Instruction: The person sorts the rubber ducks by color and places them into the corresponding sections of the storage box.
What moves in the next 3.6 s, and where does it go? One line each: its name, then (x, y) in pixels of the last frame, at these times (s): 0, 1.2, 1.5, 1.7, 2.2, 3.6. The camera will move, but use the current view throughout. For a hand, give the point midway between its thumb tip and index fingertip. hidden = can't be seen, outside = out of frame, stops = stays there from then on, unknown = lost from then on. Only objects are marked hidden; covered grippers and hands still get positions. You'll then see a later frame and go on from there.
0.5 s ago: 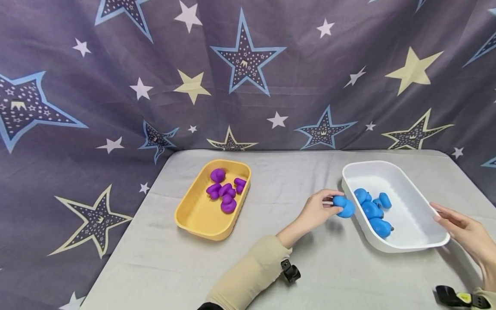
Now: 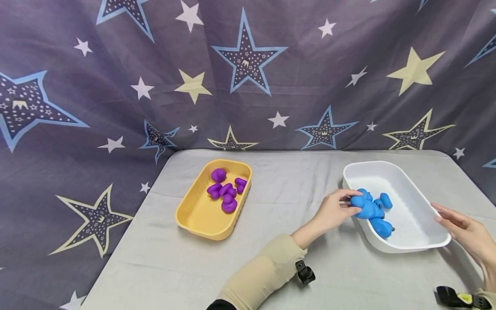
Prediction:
blue rubber duck: (363, 207) (396, 219) (400, 218) (401, 216) (400, 214) (410, 221)
left hand: (356, 201) (391, 213) (395, 212) (396, 210) (395, 206) (353, 209)

